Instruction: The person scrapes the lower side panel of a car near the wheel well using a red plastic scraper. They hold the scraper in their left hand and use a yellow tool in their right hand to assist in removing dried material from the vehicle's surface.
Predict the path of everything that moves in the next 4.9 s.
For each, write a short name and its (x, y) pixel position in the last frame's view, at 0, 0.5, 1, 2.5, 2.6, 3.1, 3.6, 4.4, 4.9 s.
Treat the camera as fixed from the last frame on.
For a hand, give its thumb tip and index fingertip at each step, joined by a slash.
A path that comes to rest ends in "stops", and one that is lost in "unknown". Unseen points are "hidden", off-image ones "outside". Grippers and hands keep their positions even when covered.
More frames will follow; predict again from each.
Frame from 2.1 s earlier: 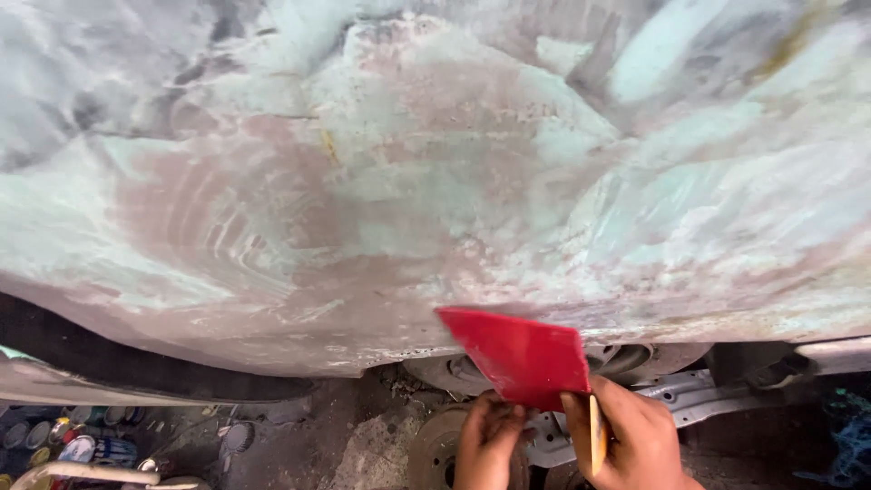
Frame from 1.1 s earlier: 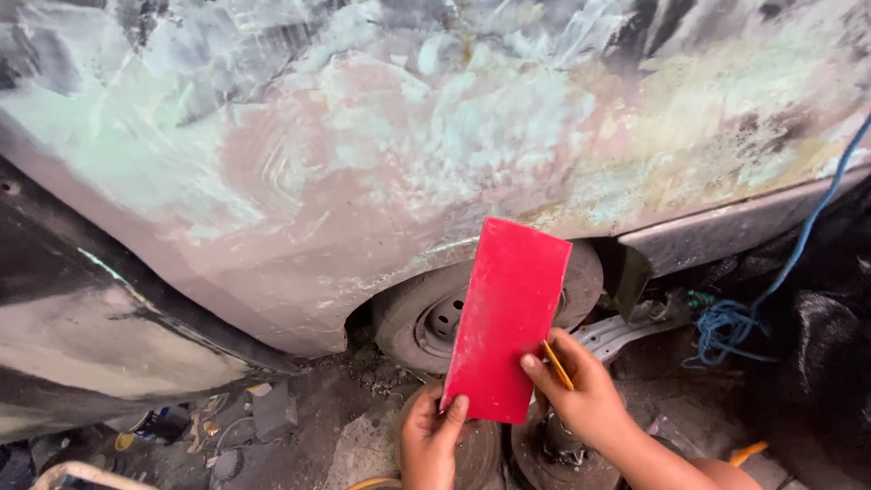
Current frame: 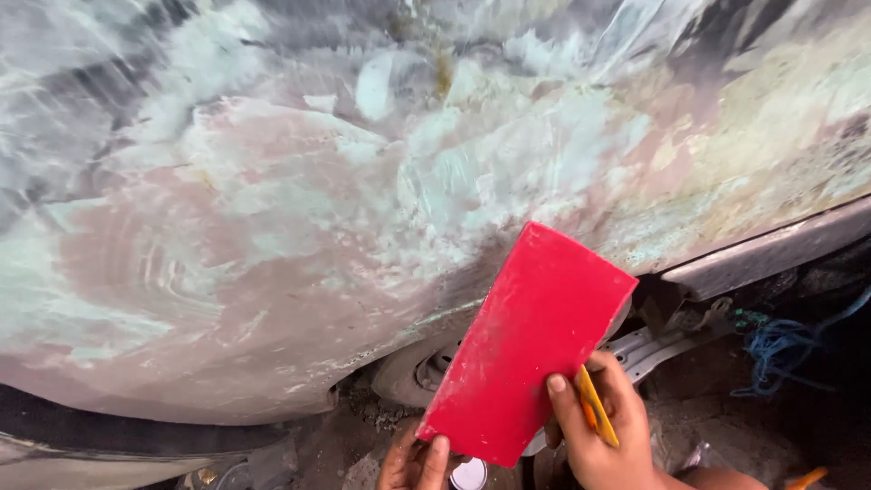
red plastic scraper: (527, 344) (521, 335) (509, 342) (510, 344) (504, 347) (530, 337) (524, 341) (536, 337) (522, 342)
small yellow spreader tool: (596, 406) (588, 388) (577, 391) (576, 389) (570, 390) (601, 387) (593, 388) (603, 389) (591, 389)
left hand: (441, 442)/(426, 419) (441, 438)/(421, 419) (434, 446)/(421, 429) (443, 450)/(429, 436) (441, 452)/(427, 436) (457, 439)/(443, 421) (452, 446)/(440, 425) (461, 441)/(445, 422) (452, 447)/(442, 428)
right hand: (557, 382)/(561, 368) (548, 367)/(555, 350) (534, 372)/(537, 345) (536, 372)/(537, 349) (530, 373)/(531, 353) (560, 367)/(564, 353) (552, 370)/(556, 349) (562, 368)/(570, 352) (550, 371)/(554, 352)

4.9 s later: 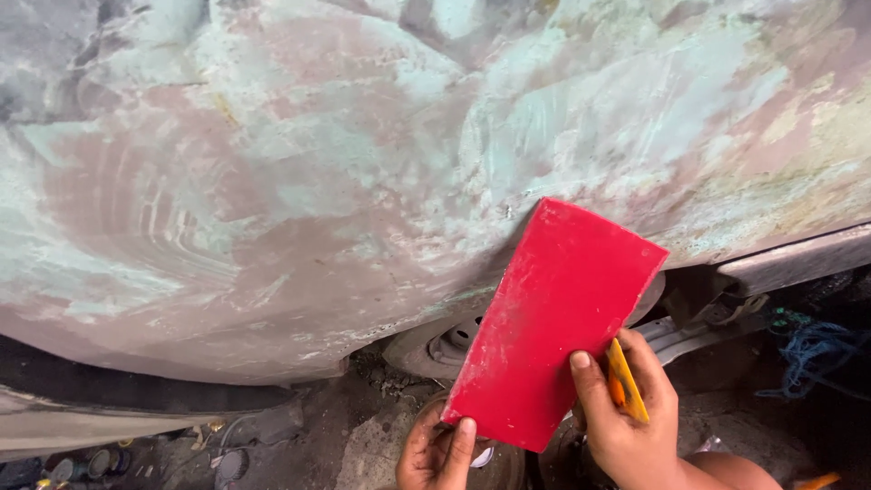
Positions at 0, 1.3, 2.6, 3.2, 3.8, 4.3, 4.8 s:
red plastic scraper: (551, 324) (544, 326) (540, 329) (563, 326) (552, 327) (549, 331) (575, 328)
small yellow spreader tool: (627, 381) (617, 379) (612, 378) (638, 379) (626, 376) (621, 380) (650, 378)
left hand: (467, 425)/(457, 403) (465, 426)/(453, 403) (462, 432)/(453, 410) (482, 421)/(470, 402) (477, 425)/(467, 404) (477, 430)/(467, 410) (494, 424)/(479, 403)
right hand: (583, 358)/(589, 339) (576, 358)/(574, 344) (570, 358)/(569, 337) (594, 356)/(596, 341) (584, 356)/(582, 332) (579, 361)/(580, 339) (607, 358)/(606, 343)

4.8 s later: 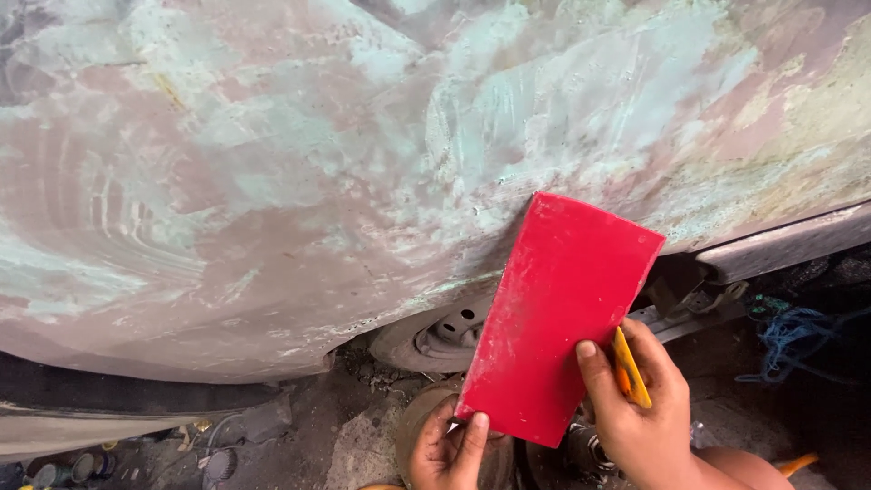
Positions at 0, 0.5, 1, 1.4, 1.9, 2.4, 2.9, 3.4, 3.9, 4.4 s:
red plastic scraper: (558, 318) (526, 325) (563, 315) (551, 321) (520, 328) (572, 327) (544, 338) (537, 338) (567, 330) (525, 340)
small yellow spreader tool: (630, 366) (595, 366) (636, 365) (623, 368) (587, 364) (646, 368) (610, 371) (604, 373) (634, 367) (591, 366)
left hand: (479, 417)/(465, 396) (457, 427)/(445, 410) (481, 415)/(466, 396) (479, 420)/(462, 394) (462, 435)/(442, 407) (493, 412)/(468, 372) (480, 424)/(461, 386) (472, 424)/(454, 388) (495, 416)/(479, 379) (462, 429)/(445, 393)
right hand: (589, 348)/(588, 333) (554, 350)/(552, 324) (594, 345)/(596, 328) (581, 350)/(581, 329) (551, 351)/(547, 324) (608, 345)/(623, 301) (572, 345)/(581, 307) (568, 346)/(579, 305) (598, 339)/(608, 301) (553, 342)/(558, 305)

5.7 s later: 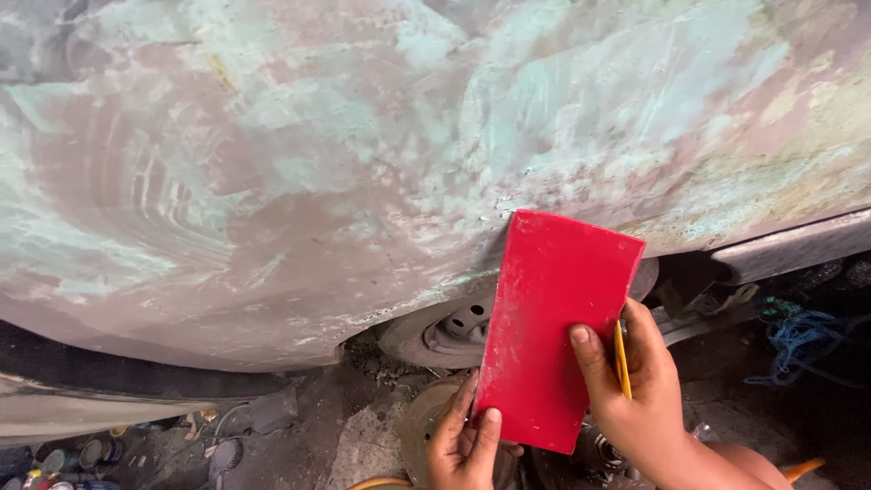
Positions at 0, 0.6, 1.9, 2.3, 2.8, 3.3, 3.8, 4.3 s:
red plastic scraper: (555, 331) (543, 332) (563, 327) (578, 322) (564, 323) (541, 323) (594, 323) (571, 326)
small yellow spreader tool: (622, 358) (606, 365) (625, 364) (640, 358) (622, 359) (598, 358) (675, 343) (640, 332)
left hand: (492, 412)/(475, 376) (482, 415)/(464, 379) (499, 408)/(482, 375) (512, 399)/(496, 363) (494, 403)/(477, 367) (480, 403)/(464, 367) (517, 399)/(504, 365) (498, 395)/(485, 365)
right hand: (584, 334)/(588, 298) (570, 339)/(575, 303) (588, 336)/(599, 300) (602, 332)/(615, 297) (585, 331)/(601, 296) (565, 336)/(577, 302) (634, 316)/(696, 259) (606, 302)/(619, 289)

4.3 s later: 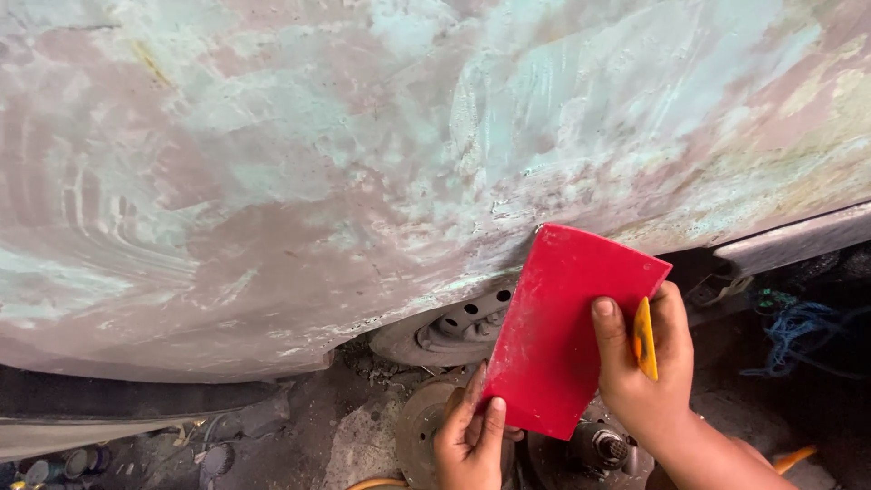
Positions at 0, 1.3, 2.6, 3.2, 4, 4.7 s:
red plastic scraper: (572, 329) (617, 325) (554, 338) (643, 329) (553, 337) (630, 328)
small yellow spreader tool: (645, 338) (688, 341) (610, 345) (721, 334) (610, 344) (700, 337)
left hand: (496, 401)/(481, 369) (551, 384)/(544, 359) (507, 398)/(497, 373) (566, 393)/(564, 365) (503, 399)/(497, 375) (560, 386)/(554, 361)
right hand: (608, 307)/(622, 293) (653, 307)/(669, 291) (574, 316)/(586, 302) (679, 298)/(694, 297) (573, 314)/(585, 297) (662, 302)/(675, 292)

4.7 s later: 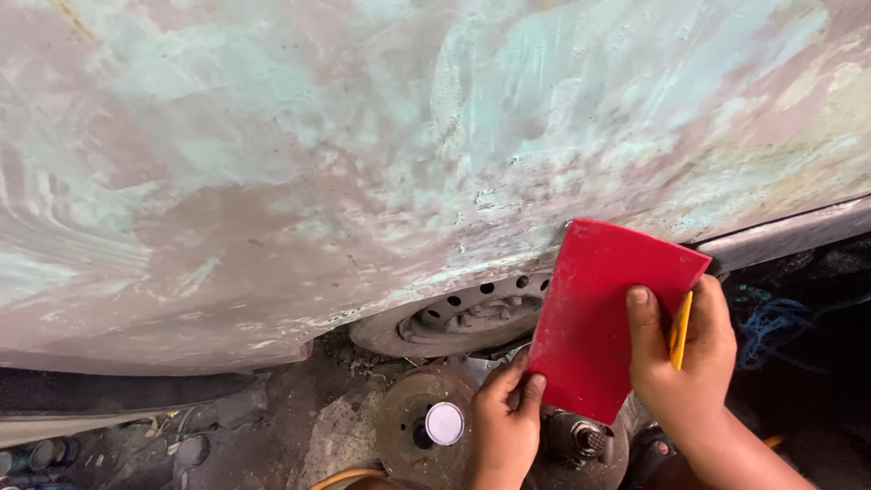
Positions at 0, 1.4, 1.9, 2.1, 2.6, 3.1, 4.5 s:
red plastic scraper: (611, 320) (618, 315) (542, 323) (513, 330) (576, 316) (539, 322) outside
small yellow spreader tool: (680, 329) (688, 328) (601, 330) (568, 340) (642, 330) (596, 333) (628, 455)
left hand: (540, 377)/(535, 352) (543, 374)/(536, 349) (484, 387)/(479, 363) (462, 390)/(455, 369) (504, 376)/(497, 351) (475, 382)/(467, 358) (435, 437)/(436, 404)
right hand: (645, 294)/(657, 284) (654, 291)/(665, 286) (566, 302)/(576, 294) (536, 311)/(545, 289) (610, 297)/(621, 290) (565, 302)/(578, 283) (584, 445)/(583, 440)

